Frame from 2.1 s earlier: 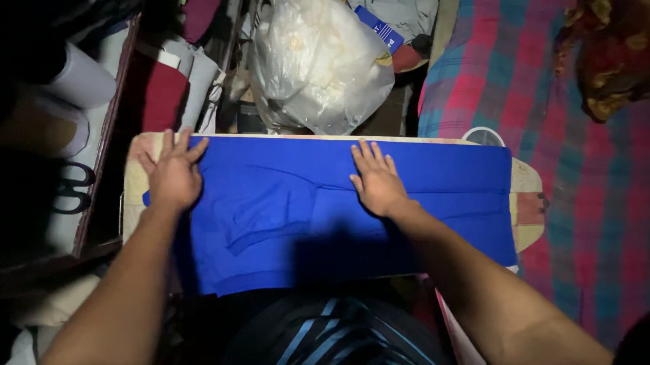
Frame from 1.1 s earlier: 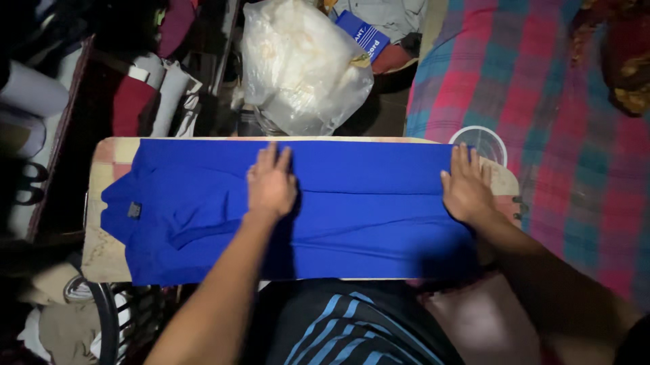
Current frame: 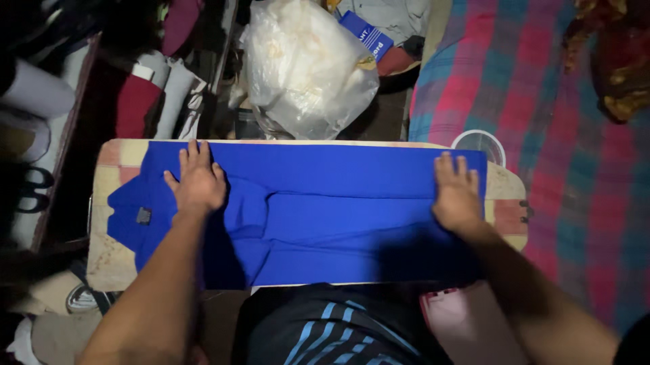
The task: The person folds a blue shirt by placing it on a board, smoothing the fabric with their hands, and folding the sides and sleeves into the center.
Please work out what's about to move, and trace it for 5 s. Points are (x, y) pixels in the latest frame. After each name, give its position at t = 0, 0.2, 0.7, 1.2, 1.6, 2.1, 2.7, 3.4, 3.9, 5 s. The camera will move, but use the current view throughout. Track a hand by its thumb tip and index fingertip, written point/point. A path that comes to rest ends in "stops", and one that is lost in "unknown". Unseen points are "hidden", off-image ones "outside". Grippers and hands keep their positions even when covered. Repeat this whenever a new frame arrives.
blue collared shirt: (303, 214) (303, 214) (303, 214) (303, 214) (303, 214) (303, 214) (303, 214) (303, 214) (303, 214) (311, 202)
left hand: (218, 167)/(202, 142) (193, 164)/(178, 138) (175, 169)/(160, 136) (321, 226)/(324, 193) (335, 241)/(341, 205) (339, 244)/(334, 204) (336, 241)/(333, 203) (335, 240)/(331, 205) (321, 242)/(320, 209) (185, 232)/(171, 230)
right hand: (442, 200)/(441, 157) (378, 188)/(370, 152) (283, 172)/(274, 143) (388, 181)/(391, 153) (477, 184)/(485, 158) (411, 182)/(412, 153) (452, 176)/(460, 148) (495, 185)/(510, 163) (414, 218)/(408, 200) (266, 237)/(246, 219)

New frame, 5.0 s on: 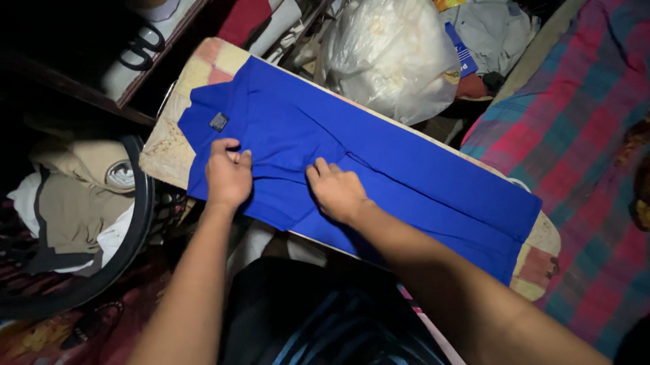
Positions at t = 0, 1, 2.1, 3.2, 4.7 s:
blue collared shirt: (350, 185) (360, 183) (358, 183) (363, 188) (355, 158)
left hand: (248, 154)/(235, 145) (261, 165)/(268, 161) (260, 172)/(262, 159) (250, 171)/(257, 165) (286, 61)/(281, 63)
right hand: (323, 193)/(312, 168) (320, 199)/(300, 188) (327, 193)/(324, 187) (335, 187)/(332, 179) (352, 93)/(357, 102)

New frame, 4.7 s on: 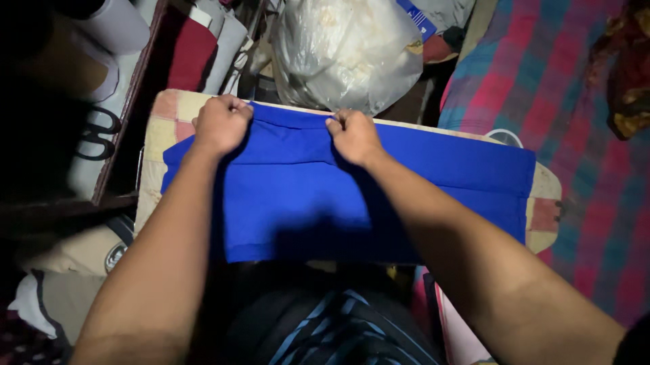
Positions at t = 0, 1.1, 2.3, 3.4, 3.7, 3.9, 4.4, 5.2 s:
blue collared shirt: (353, 191) (372, 194) stops
left hand: (250, 108)/(245, 109) (280, 148)/(279, 124) (285, 157)/(285, 126) (256, 162)/(256, 128) (284, 157)/(291, 130) (277, 155)/(283, 125) (290, 166)/(299, 137) (315, 194)/(319, 164)
right hand: (328, 121)/(334, 126) (314, 160)/(309, 136) (316, 165)/(308, 135) (350, 197)/(340, 164) (318, 165)/(311, 135) (327, 166)/(320, 136) (323, 180)/(320, 147) (330, 197)/(333, 164)

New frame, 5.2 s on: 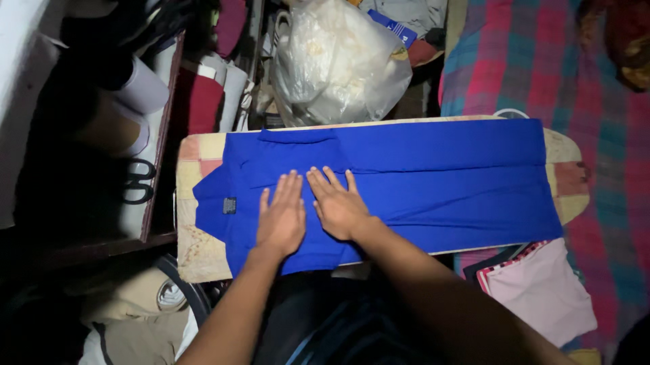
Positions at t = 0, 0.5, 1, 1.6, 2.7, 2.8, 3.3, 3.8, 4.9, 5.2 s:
blue collared shirt: (381, 193) (381, 193) (381, 193) (352, 193) (313, 183) (321, 185) (376, 188) (396, 188) (326, 196) (317, 192)
left hand: (301, 205)/(299, 177) (276, 200)/(270, 179) (386, 190)/(383, 167) (468, 167)/(468, 153) (451, 129)/(453, 124) (457, 127)/(460, 122) (525, 123)/(531, 113) (517, 123)/(525, 112) (250, 160)/(261, 148) (235, 158)/(249, 148)
right hand: (315, 204)/(310, 174) (463, 205)/(471, 188) (509, 230)/(527, 223) (485, 225)/(504, 214) (462, 214)/(469, 200) (475, 215)/(481, 207) (550, 222)/(551, 215) (562, 222)/(581, 202) (264, 272)/(270, 243) (245, 271)/(248, 252)

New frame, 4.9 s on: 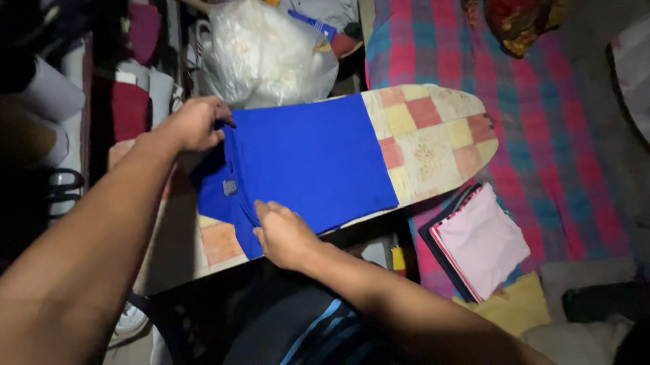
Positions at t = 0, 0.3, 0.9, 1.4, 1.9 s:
left hand: (220, 135)/(230, 123) (203, 139)/(216, 127) (198, 134)/(208, 118) (276, 229)/(276, 204) (283, 237)/(277, 203)
right hand: (257, 230)/(258, 204) (237, 236)/(236, 218) (238, 259)/(234, 240) (350, 226)/(345, 199) (421, 216)/(417, 188)

